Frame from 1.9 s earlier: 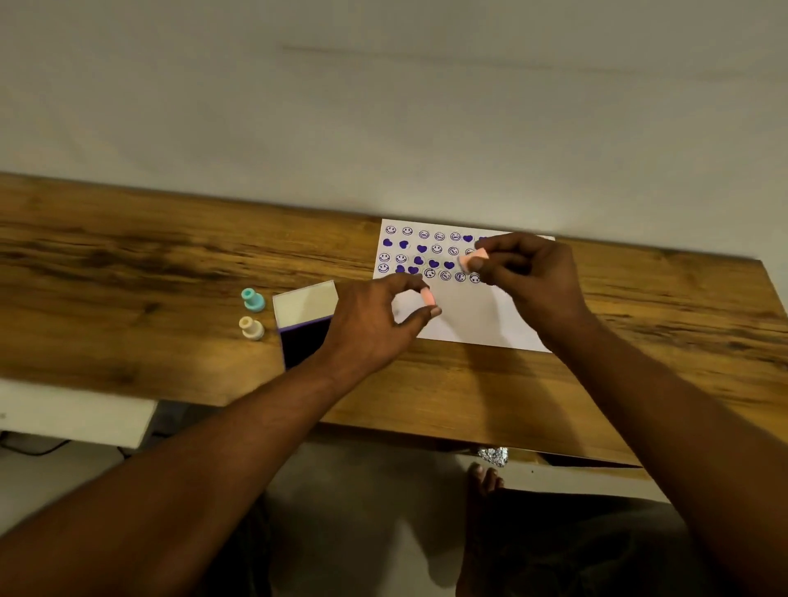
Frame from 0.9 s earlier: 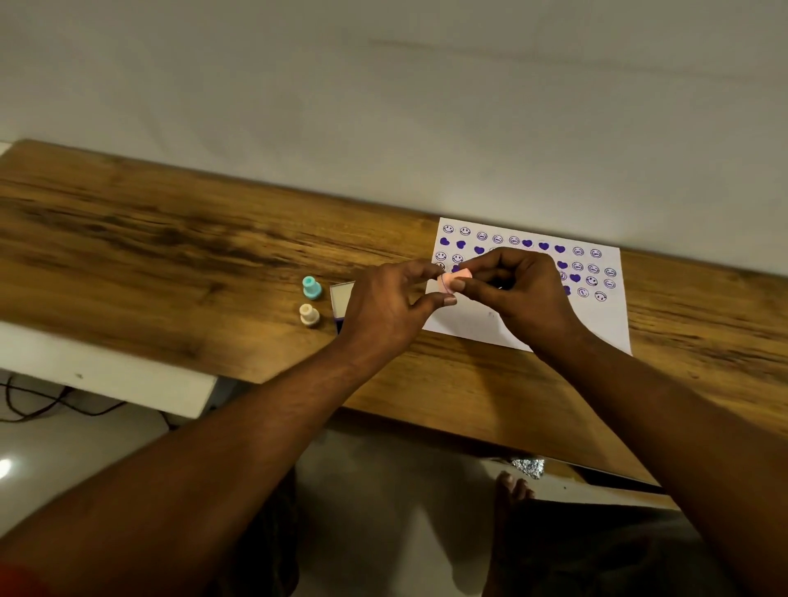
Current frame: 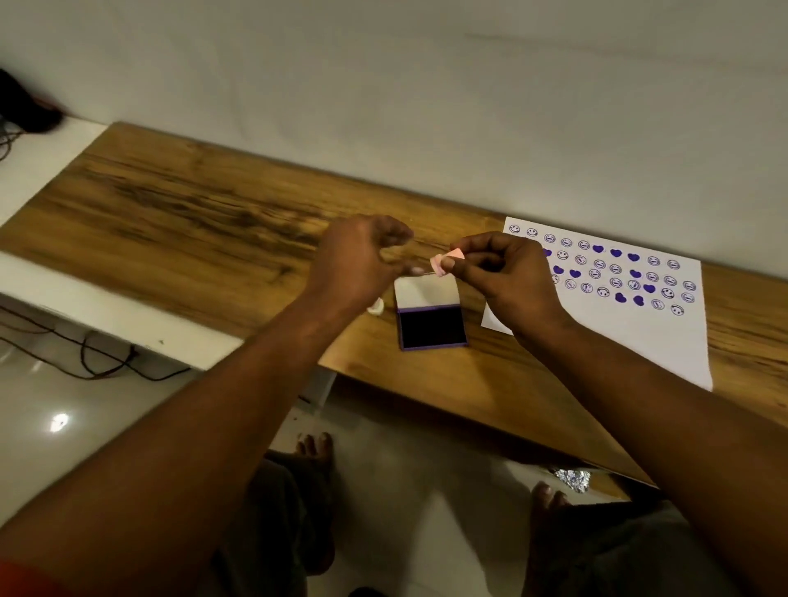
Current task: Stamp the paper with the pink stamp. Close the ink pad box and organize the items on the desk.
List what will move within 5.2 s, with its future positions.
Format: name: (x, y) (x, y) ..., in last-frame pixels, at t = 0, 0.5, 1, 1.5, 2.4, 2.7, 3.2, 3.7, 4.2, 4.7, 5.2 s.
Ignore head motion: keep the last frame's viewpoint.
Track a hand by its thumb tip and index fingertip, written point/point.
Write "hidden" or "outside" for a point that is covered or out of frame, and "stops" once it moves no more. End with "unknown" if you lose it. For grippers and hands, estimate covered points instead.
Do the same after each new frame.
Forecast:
pink stamp: (448, 260) (369, 331) stops
left hand: (420, 271)/(406, 234) (324, 253)/(308, 234) (326, 258)/(312, 238) (462, 438)/(449, 365) (460, 443)/(433, 352) (458, 439)/(427, 350) (461, 438)/(429, 348) (462, 435)/(430, 347) (461, 429)/(430, 340) (465, 430)/(431, 341) (462, 423)/(427, 339)
right hand: (446, 260)/(454, 248) (362, 333)/(356, 312) (361, 332)/(358, 310) (427, 288)/(424, 256) (429, 278)/(428, 275) (430, 327)/(428, 316) (437, 339)/(426, 311) (435, 330)/(427, 304) (441, 319)/(433, 291) (439, 342)/(432, 308) (436, 342)/(429, 317)

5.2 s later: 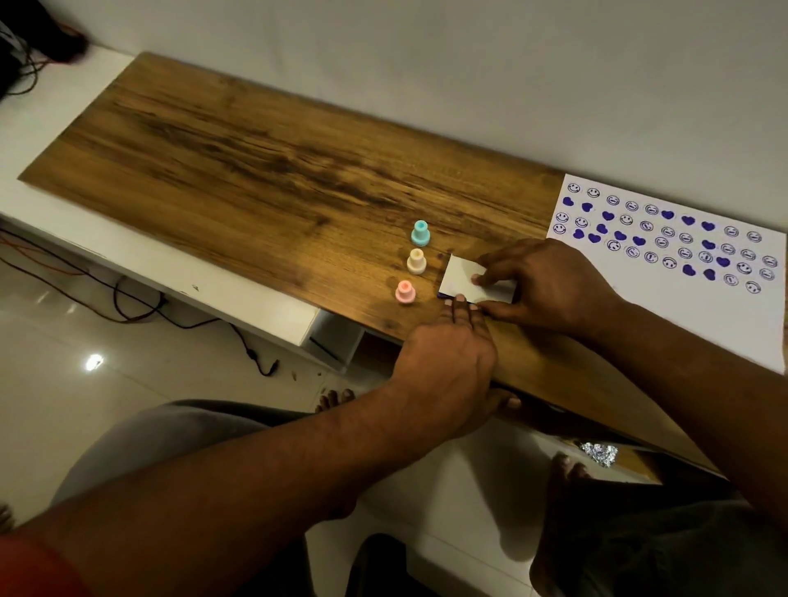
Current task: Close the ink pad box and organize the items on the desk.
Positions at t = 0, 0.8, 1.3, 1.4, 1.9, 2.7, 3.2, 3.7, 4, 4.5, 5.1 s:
ink pad box with white lid: (473, 282) (477, 273) (480, 239) (480, 232) (469, 204) (476, 167) (480, 169) (482, 175) (460, 159) stops
teal stamp: (420, 233) (420, 233) (420, 233) (420, 233) (420, 233) (420, 233) (420, 233) (420, 233) (420, 233) (420, 213) (448, 157)
left hand: (508, 392)/(474, 302) (504, 382)/(481, 293) (523, 368)/(495, 294) (526, 366)/(494, 301) (544, 363)/(503, 314) (396, 226)/(384, 206) (402, 227)/(389, 203) (404, 230)/(393, 205) (401, 232)/(394, 207) (387, 238)/(377, 213) (389, 238)/(376, 212)
right hand: (482, 306)/(475, 279) (495, 288)/(469, 267) (477, 257)/(487, 240) (467, 255)/(488, 240) (463, 247)/(470, 217) (471, 215)/(482, 182) (473, 229)/(495, 161) (482, 233)/(494, 164) (454, 214)/(457, 166) (420, 220)/(409, 201) (443, 171)/(449, 134)

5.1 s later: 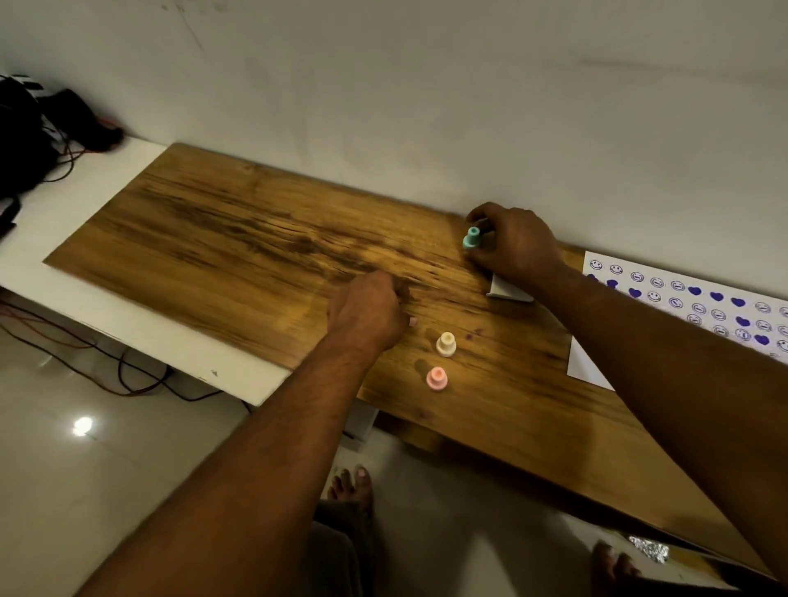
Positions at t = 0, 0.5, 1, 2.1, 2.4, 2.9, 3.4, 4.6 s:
pink stamp: (437, 378) (437, 378) (437, 378) (437, 378) (437, 378) (437, 378) (459, 281) (471, 277)
ink pad box with white lid: (508, 288) (516, 270) (513, 269) hidden hidden (514, 265) stops
cream stamp: (446, 343) (446, 343) (446, 343) (465, 257) stops
left hand: (416, 318)/(402, 291) (416, 316)/(398, 291) (415, 318)/(401, 291) (411, 316)/(395, 287) (412, 314)/(396, 287) (411, 313)/(397, 286) (409, 312)/(394, 288) (688, 416)/(647, 334)
right hand: (467, 251)/(471, 216) (493, 300)/(505, 246) (497, 286)/(510, 235) (460, 255)/(473, 242) (463, 252)/(477, 233) (438, 392)/(422, 351) (453, 278)/(464, 258) (756, 402)/outside

